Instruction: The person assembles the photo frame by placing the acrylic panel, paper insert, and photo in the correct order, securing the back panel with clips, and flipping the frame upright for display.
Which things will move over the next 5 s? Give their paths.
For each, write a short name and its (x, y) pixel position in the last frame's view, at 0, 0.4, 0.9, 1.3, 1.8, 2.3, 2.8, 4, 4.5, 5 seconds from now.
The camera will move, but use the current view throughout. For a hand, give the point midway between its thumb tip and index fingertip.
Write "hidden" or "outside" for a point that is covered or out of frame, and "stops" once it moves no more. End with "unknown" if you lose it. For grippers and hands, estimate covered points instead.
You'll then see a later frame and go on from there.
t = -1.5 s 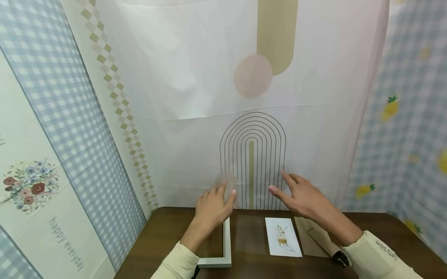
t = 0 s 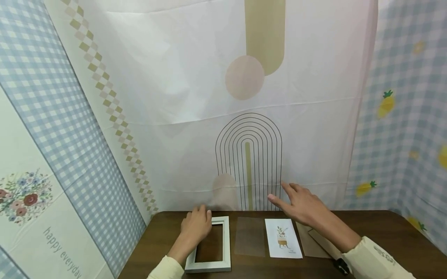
left hand: (209, 212) (204, 215) (198, 223) (196, 228) (195, 232) (192, 229) (194, 233) (195, 234) (196, 233) (199, 231)
right hand: (278, 188) (278, 190) (278, 192) (278, 193) (278, 197) (276, 201) (274, 205) (270, 225) (265, 231) (260, 230)

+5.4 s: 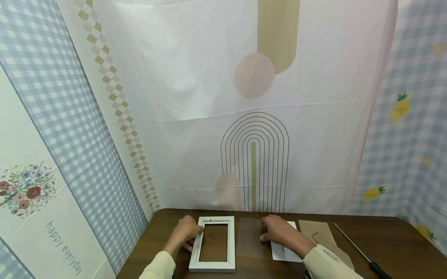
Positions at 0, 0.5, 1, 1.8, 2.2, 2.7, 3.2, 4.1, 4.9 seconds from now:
right hand: (262, 232) (261, 231) (261, 229) (262, 228) (264, 227) (263, 226) (262, 226) (263, 225) (260, 220)

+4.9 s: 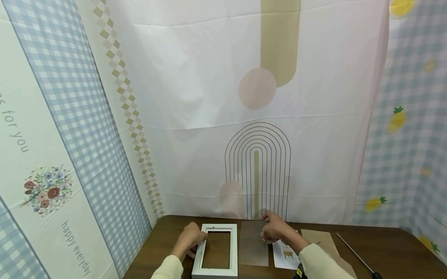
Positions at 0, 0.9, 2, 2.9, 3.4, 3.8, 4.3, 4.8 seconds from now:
clear acrylic panel: (254, 243) (257, 242) (252, 242) (244, 244) (239, 245) (237, 246) (235, 247) (233, 247)
right hand: (262, 227) (264, 224) (260, 226) (252, 228) (248, 230) (246, 232) (244, 231) (242, 231)

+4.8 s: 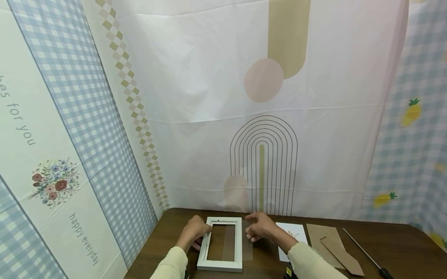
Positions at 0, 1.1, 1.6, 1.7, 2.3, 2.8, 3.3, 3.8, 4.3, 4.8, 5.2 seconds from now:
clear acrylic panel: (237, 240) (224, 242) (224, 243) (224, 242) (222, 244) (222, 243) (222, 243) (222, 243) (222, 243) (224, 242) (229, 242)
right hand: (247, 225) (240, 226) (240, 226) (240, 225) (240, 225) (238, 227) (238, 228) (239, 230) (239, 230) (242, 227) (246, 226)

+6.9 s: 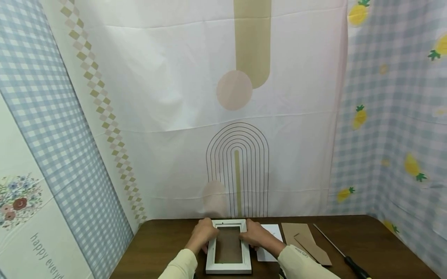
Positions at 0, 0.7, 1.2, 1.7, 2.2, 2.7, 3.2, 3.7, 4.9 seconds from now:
right hand: (244, 233) (246, 234) (245, 234) (261, 232) (258, 237) stops

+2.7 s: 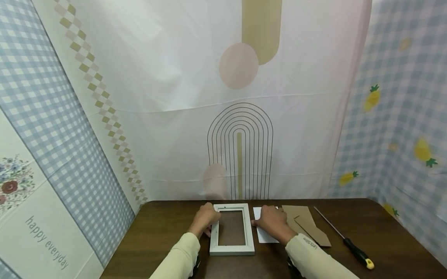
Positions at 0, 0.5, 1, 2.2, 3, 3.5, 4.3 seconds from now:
white photo card with plant drawing: (269, 225) (267, 226) (266, 226) (265, 225) (266, 229) (266, 229) (270, 236)

